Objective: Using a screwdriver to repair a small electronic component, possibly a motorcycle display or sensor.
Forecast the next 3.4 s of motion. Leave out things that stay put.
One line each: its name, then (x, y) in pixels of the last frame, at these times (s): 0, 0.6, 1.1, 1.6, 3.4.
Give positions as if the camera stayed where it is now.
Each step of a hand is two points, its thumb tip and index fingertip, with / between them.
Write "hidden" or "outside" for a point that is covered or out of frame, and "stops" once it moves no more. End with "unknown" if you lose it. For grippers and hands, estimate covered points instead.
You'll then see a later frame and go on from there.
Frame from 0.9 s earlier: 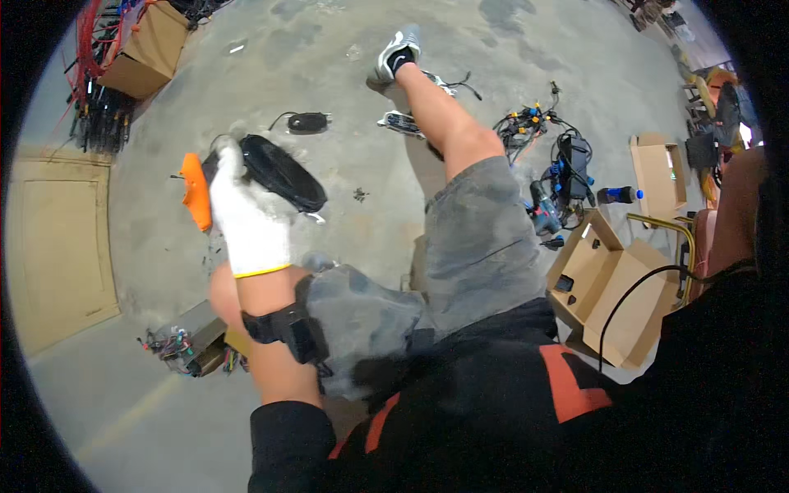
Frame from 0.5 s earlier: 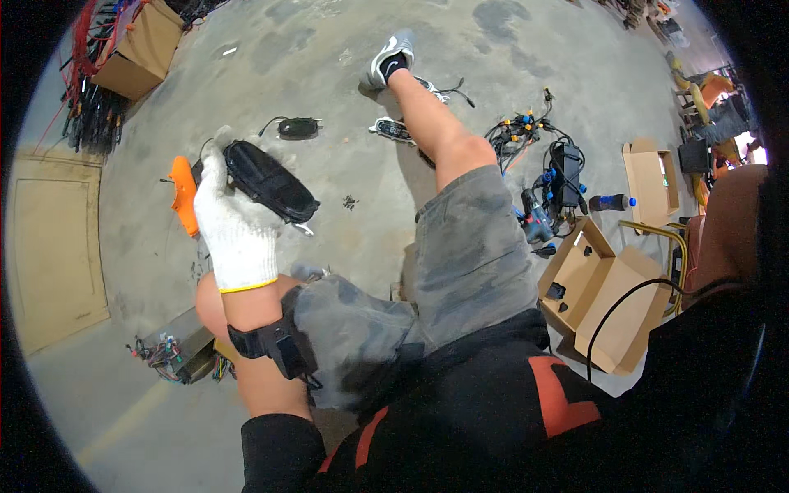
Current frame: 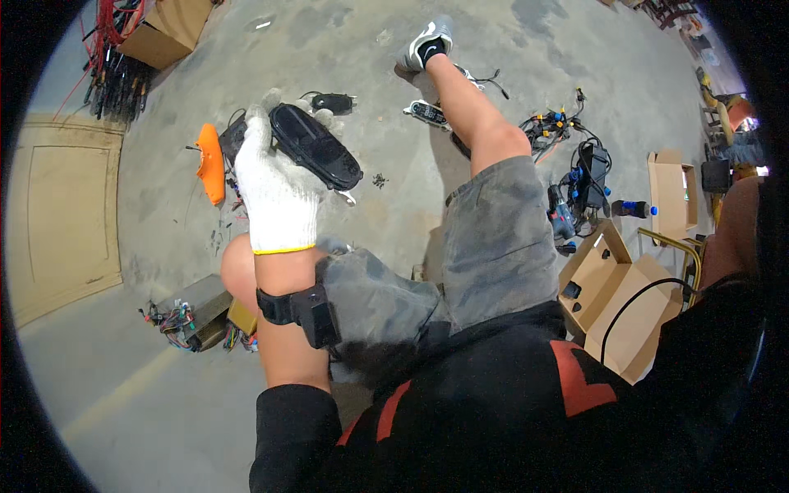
black oval display unit: (316, 147) (309, 144) (311, 156) (321, 172) (390, 205)
black-handled screwdriver: hidden (520, 53) (414, 193) hidden (516, 295)
left hand: (251, 115)/(279, 96) (245, 117)/(277, 101) (263, 119)/(279, 111) (278, 132)/(287, 126) (312, 144)/(302, 135)
right hand: (408, 53)/(424, 35) (470, 13)/outside (408, 172)/(413, 163) (408, 153)/(412, 145) (555, 287)/(557, 285)

